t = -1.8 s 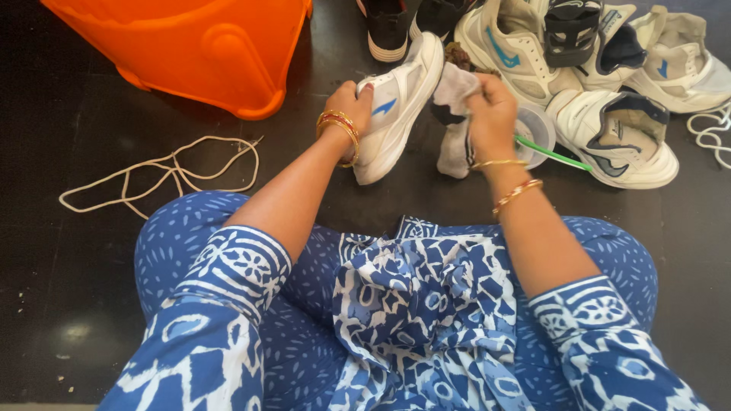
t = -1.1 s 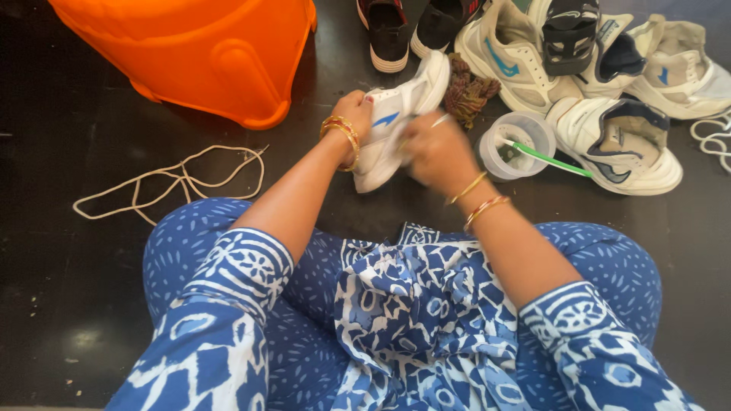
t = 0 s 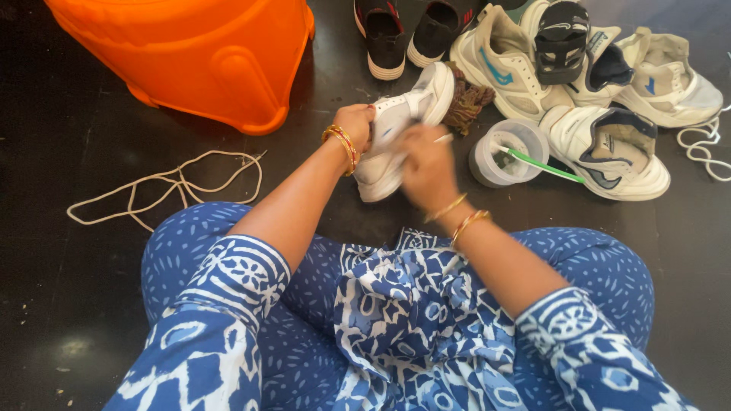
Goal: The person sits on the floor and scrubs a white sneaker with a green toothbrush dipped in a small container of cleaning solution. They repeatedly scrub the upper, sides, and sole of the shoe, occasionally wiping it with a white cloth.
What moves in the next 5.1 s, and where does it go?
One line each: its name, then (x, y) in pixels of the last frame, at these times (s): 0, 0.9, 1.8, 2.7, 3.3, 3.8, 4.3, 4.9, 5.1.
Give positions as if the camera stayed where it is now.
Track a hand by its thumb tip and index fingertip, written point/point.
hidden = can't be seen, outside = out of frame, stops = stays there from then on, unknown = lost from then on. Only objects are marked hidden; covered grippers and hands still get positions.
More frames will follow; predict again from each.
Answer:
white sneaker with blue logo and grey sole: (400, 128) (406, 134) (404, 176) (399, 183) (416, 181) (420, 178) (422, 180) (422, 182) (418, 191)
white cloth with black patch: (400, 146) (425, 131) (427, 216) (418, 257) (424, 255) (424, 255) (425, 258) (426, 255) (425, 246)
left hand: (374, 106)/(382, 111) (389, 102)/(393, 112) (393, 177)/(379, 171) (409, 239)/(388, 219) (417, 248)/(397, 216) (417, 247)/(398, 215) (417, 249)/(399, 216) (418, 251)/(401, 218) (424, 245)/(397, 219)
right hand: (411, 155)/(395, 148) (434, 123)/(423, 115) (438, 216)/(427, 205) (433, 264)/(416, 254) (430, 262)/(423, 250) (434, 261)/(424, 249) (430, 264)/(424, 251) (426, 263)/(424, 251) (441, 247)/(429, 235)

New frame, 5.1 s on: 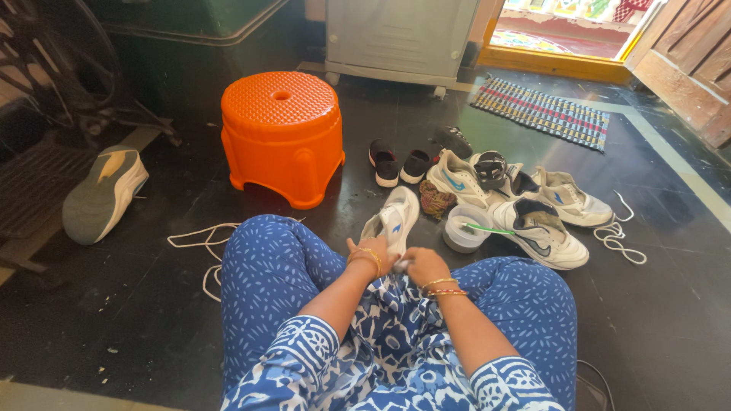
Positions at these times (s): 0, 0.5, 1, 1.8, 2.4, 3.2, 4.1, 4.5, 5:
white sneaker with blue logo and grey sole: (395, 224) (377, 222) (359, 191) (399, 243) (434, 234) (403, 179) (389, 219) (384, 211) (390, 210)
white cloth with black patch: (401, 266) (408, 247) (454, 235) (459, 223) (502, 196) (505, 207) (492, 280) stops
green toothbrush: (488, 228) (488, 228) (488, 228) (488, 228) hidden hidden (471, 228) (474, 220) (487, 208)
left hand: (398, 255)/(383, 245) (381, 240)/(376, 235) (343, 198)/(343, 203) (365, 231)/(381, 222) (405, 218)/(411, 215) (385, 164)/(388, 163) (382, 202)/(365, 202) (381, 224)/(362, 211) (377, 213)/(368, 200)
right hand: (411, 264)/(404, 260) (421, 246)/(417, 240) (465, 236)/(466, 230) (465, 221)/(456, 210) (502, 200)/(496, 185) (538, 187)/(529, 181) (473, 235)/(479, 228) (482, 221)/(485, 219) (492, 210)/(499, 214)

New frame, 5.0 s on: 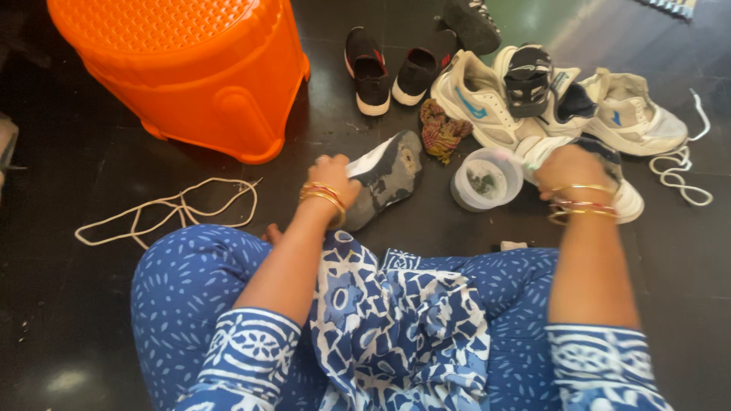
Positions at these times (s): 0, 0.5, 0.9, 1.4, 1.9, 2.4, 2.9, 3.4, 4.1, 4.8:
white sneaker with blue logo and grey sole: (378, 178) (376, 171) (374, 170) (375, 168) (377, 168) (379, 167) (377, 167) (379, 168) (376, 176) (388, 166)
green toothbrush: (528, 167) (409, 167) (400, 177) (395, 181) (377, 211) (410, 175) (409, 189) (394, 206) (503, 188) (377, 204)
left hand: (358, 188)/(343, 163) (359, 224)/(343, 159) (354, 220)/(342, 163) (355, 219)/(341, 163) (359, 218)/(344, 163) (360, 218)/(345, 163) (361, 217)/(345, 162) (361, 218)/(345, 163) (337, 175)/(328, 171) (347, 172)/(342, 170)
right hand: (536, 171)/(545, 175) (421, 178)/(421, 177) (411, 178)/(413, 181) (402, 185)/(408, 188) (378, 213)/(387, 212) (417, 178)/(428, 181) (414, 191)/(425, 192) (403, 210)/(413, 209) (522, 189)/(527, 187) (387, 209)/(391, 202)

